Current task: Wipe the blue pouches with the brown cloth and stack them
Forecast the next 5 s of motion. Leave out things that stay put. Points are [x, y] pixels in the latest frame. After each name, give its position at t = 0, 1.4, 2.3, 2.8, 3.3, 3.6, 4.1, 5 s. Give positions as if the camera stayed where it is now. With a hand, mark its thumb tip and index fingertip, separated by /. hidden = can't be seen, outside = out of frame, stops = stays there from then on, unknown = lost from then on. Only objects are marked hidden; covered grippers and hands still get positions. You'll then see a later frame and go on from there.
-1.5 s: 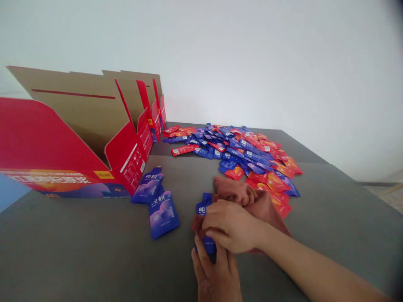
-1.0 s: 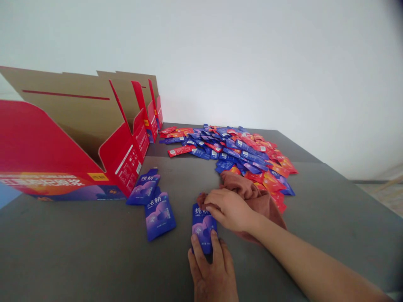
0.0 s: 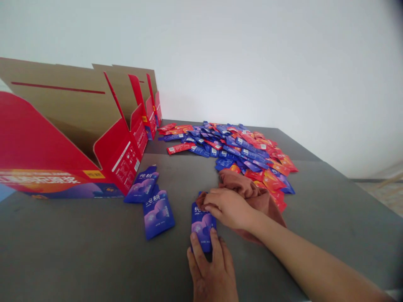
right hand: [206, 208]/[206, 211] [209, 203]/[209, 207] [204, 222]/[203, 224] [207, 206]/[206, 209] [209, 202]/[208, 205] [204, 224]/[202, 225] [208, 205]/[208, 208] [203, 226]/[200, 227]

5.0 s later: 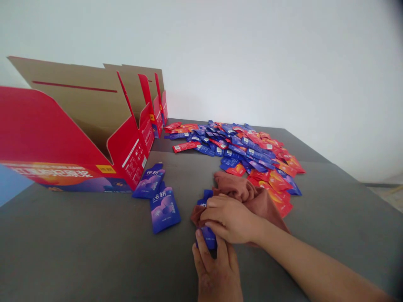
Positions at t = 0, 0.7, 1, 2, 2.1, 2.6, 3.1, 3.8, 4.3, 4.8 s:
brown cloth: [247, 200] [246, 200] [252, 194] [247, 202] [246, 199] [248, 201] [253, 194] [253, 195] [253, 195] [248, 199]
right hand: [208, 223]/[205, 224] [208, 223]/[205, 225] [212, 205]/[209, 207] [207, 226]/[205, 228] [208, 220]/[205, 222] [209, 224]/[205, 225] [213, 202]/[212, 205] [214, 203]/[212, 206] [213, 205]/[211, 208] [210, 221]/[207, 223]

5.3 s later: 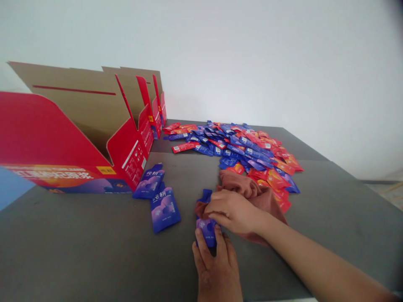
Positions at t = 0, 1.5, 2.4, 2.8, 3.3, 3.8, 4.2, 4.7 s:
right hand: [210, 216]/[206, 218] [206, 216]/[203, 218] [211, 200]/[210, 202] [207, 221]/[206, 221] [209, 220]/[206, 223] [212, 204]/[209, 207] [207, 224]/[206, 226] [210, 228]/[208, 230]

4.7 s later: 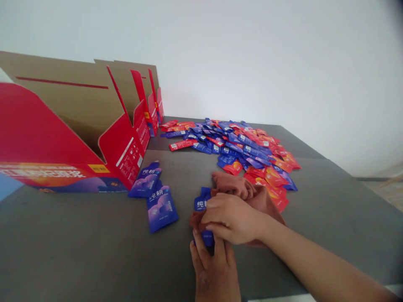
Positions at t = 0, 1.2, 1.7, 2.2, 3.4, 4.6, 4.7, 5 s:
brown cloth: [242, 199] [251, 191] [247, 195] [242, 199] [251, 193] [251, 193] [251, 192] [242, 199]
right hand: [208, 227]/[206, 230] [210, 201]/[210, 204] [207, 209]/[205, 211] [205, 223]/[202, 225] [209, 202]/[207, 205] [210, 200]/[209, 203] [210, 200]/[207, 202] [204, 220]/[202, 222]

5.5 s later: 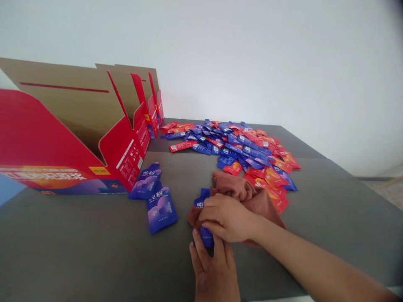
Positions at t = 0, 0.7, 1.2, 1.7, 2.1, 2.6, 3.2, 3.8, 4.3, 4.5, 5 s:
brown cloth: [243, 199] [243, 200] [249, 194] [250, 194] [242, 200] [245, 196] [249, 193] stops
right hand: [204, 223]/[201, 225] [205, 226]/[203, 227] [209, 205]/[207, 207] [208, 204]/[209, 208] [204, 226]/[202, 226] [205, 218]/[202, 219] [207, 206]/[206, 207] [208, 202]/[208, 204] [206, 208]/[205, 210] [210, 199]/[210, 202] [208, 204]/[208, 206]

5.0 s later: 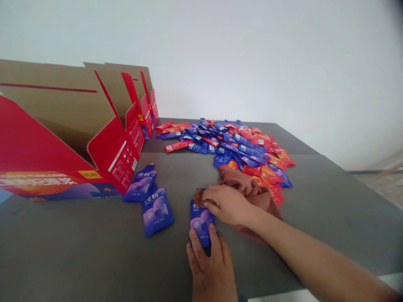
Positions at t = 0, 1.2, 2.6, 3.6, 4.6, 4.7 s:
right hand: [205, 204]/[205, 206] [202, 215]/[199, 216] [204, 205]/[201, 207] [201, 222]/[197, 223] [205, 202]/[203, 204] [206, 199]/[205, 201]

